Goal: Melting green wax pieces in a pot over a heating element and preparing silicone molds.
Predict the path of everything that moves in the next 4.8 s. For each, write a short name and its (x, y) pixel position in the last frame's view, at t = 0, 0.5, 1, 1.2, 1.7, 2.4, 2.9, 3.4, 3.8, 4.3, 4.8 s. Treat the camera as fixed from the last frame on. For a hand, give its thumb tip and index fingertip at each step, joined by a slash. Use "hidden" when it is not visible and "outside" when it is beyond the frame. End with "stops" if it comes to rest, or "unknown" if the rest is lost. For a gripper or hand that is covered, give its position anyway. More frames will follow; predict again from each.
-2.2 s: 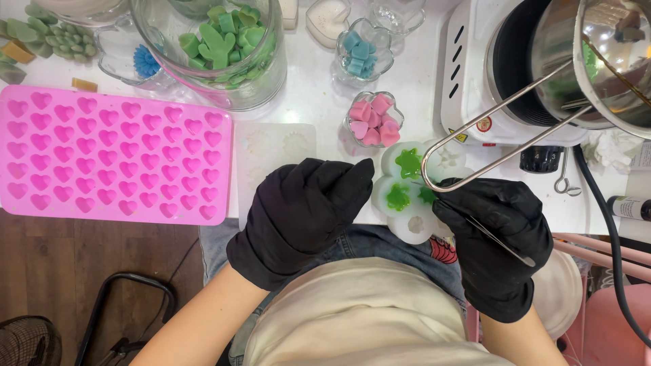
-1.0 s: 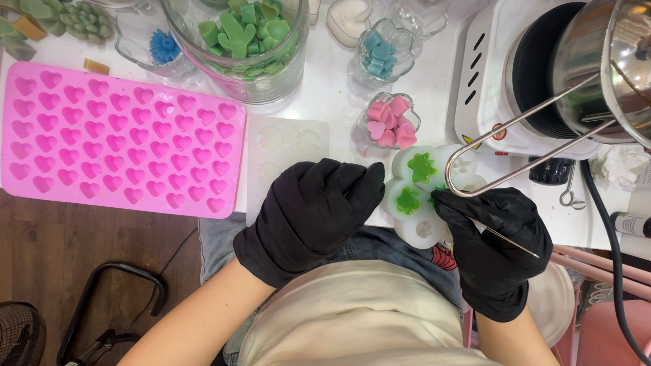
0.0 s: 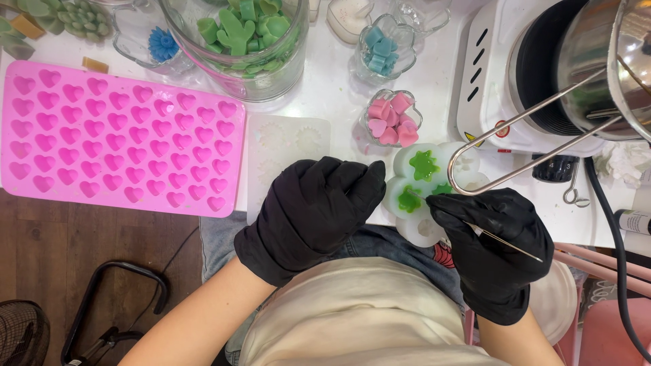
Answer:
metal tweezers: (490, 235) (510, 225) (551, 225) outside outside outside outside outside outside outside (599, 309)
crumpled white tissue: (623, 163) (623, 163) (623, 163) hidden hidden hidden hidden hidden hidden outside (621, 311)
left hand: (363, 187)/(376, 168) (362, 186)/(378, 167) (365, 192)/(384, 169) (367, 194)/(387, 172) (370, 199)/(381, 173) (362, 201)/(370, 177) (436, 245)/(455, 229) (579, 231)/(635, 197) (592, 227)/(595, 223) (556, 291)/(643, 290) (598, 332)/(625, 271)
right hand: (436, 207)/(454, 199) (472, 216)/(476, 211) (527, 220)/(515, 220) (571, 271)/(566, 266) outside outside outside outside outside outside (569, 334)/(620, 317)

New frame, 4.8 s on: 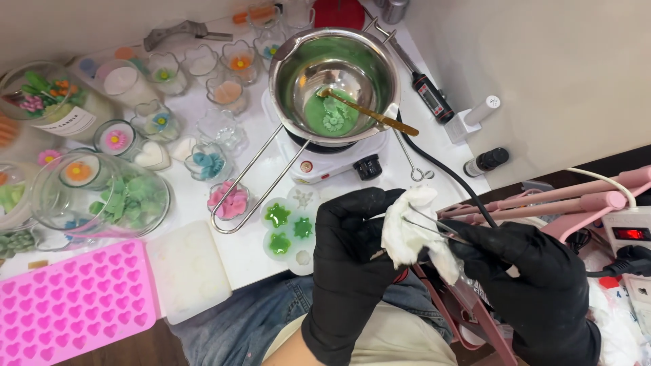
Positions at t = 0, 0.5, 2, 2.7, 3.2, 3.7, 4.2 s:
metal tweezers: (450, 234) (442, 238) hidden (402, 134) stops
crumpled white tissue: (415, 229) (407, 234) (408, 250) (372, 234) (353, 212) (357, 210) (359, 213)
long gold spoon: (368, 112) (368, 112) (379, 110) (348, 73) (389, 73) (459, 214) (455, 223)
left hand: (408, 252)/(379, 206) (384, 253)/(367, 221) (388, 262)/(380, 191) (322, 211)/(353, 185) (350, 221)/(327, 168) (360, 212)/(343, 178) (357, 214)/(328, 201)
right hand: (473, 266)/(481, 230) (475, 288)/(465, 250) (433, 158)/(441, 124) (387, 95)/(390, 72) (454, 68)/(457, 74) (572, 206)/(559, 219) (613, 239)/(598, 241)

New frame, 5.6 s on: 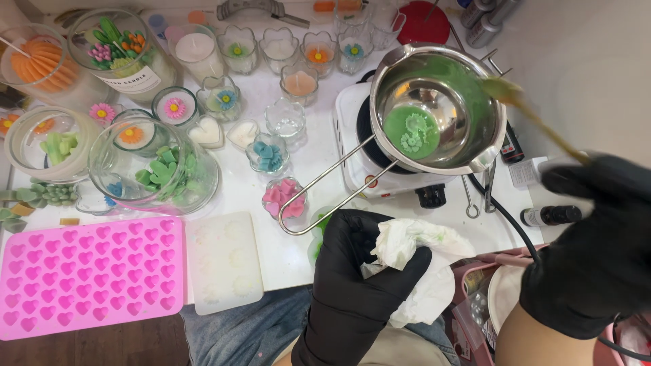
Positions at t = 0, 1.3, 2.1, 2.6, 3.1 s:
crumpled white tissue: (422, 264) hidden hidden (449, 207) (449, 207)
long gold spoon: (549, 132) (497, 144) (503, 126) (514, 149) hidden
steel melting pot with wire handle: (438, 109) (438, 109) (438, 109) (449, 120) (454, 124)
left hand: (423, 256)/(388, 233) (499, 245)/(492, 221) (460, 193)/(431, 169) (384, 203)/(356, 145) (387, 209)/(368, 140)
right hand: (576, 194)/(587, 177) (515, 135)/(521, 120) (515, 117)/(508, 115) (535, 138)/(502, 141) unknown

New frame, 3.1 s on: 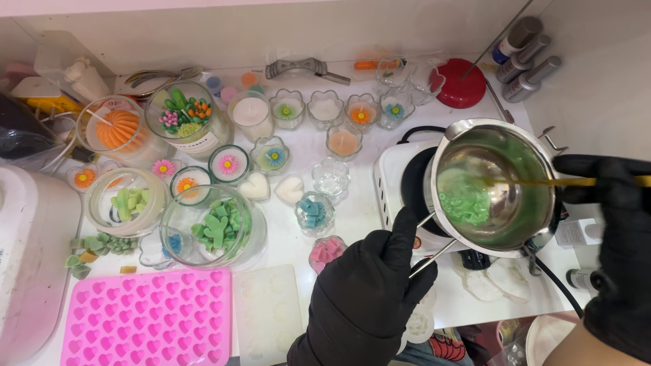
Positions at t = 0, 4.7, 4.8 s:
green cactus-shaped wax piece: hidden (373, 252) (432, 235)
left hand: (428, 272)/(409, 205) (338, 278)/(377, 267) (404, 250)/(434, 233)

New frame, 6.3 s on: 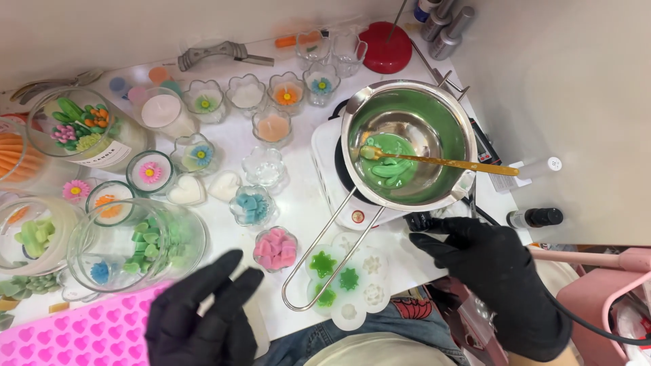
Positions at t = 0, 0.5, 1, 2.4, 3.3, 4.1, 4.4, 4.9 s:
long gold spoon: (439, 161) (439, 161) (454, 144) (485, 157) (505, 165) (482, 167) (486, 170) (473, 169)
left hand: (234, 307)/(241, 277) (257, 312)/(263, 278) (254, 314)/(263, 282) (250, 309)/(258, 279) (250, 308)/(260, 280) (245, 305)/(260, 277) stops
right hand: (430, 252)/(422, 228) (510, 183)/(525, 155) (481, 144)/(471, 129) (516, 146)/(521, 145) (513, 153)/(495, 153) (498, 162)/(492, 163) (501, 167)/(492, 167) (484, 170)/(481, 165)

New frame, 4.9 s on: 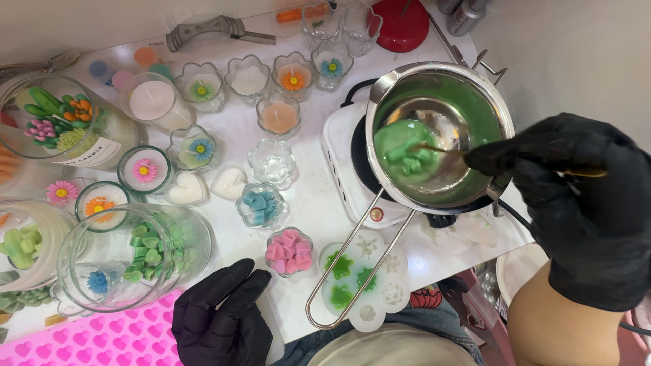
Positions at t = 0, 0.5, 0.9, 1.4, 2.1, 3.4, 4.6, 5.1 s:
long gold spoon: (509, 161) (530, 167) (530, 169) (513, 150) (520, 141) (535, 139) (517, 163) (569, 134)
steel melting pot with wire handle: (440, 137) (440, 137) (440, 137) (440, 137) (440, 137) (440, 137) (459, 149) (443, 139)
left hand: (243, 302)/(262, 279) (243, 305)/(261, 279) (243, 305)/(260, 278) (247, 306)/(260, 278) (245, 306)/(260, 279) (282, 303)/(263, 263) (392, 284)/(369, 229) (383, 282)/(350, 227)
right hand: (518, 161)/(513, 155) (535, 166)/(514, 164) (538, 156)/(512, 147) (540, 147)/(546, 148) (557, 127)/(549, 136) (611, 126)/(589, 135) (586, 137)/(545, 142) outside/(606, 116)

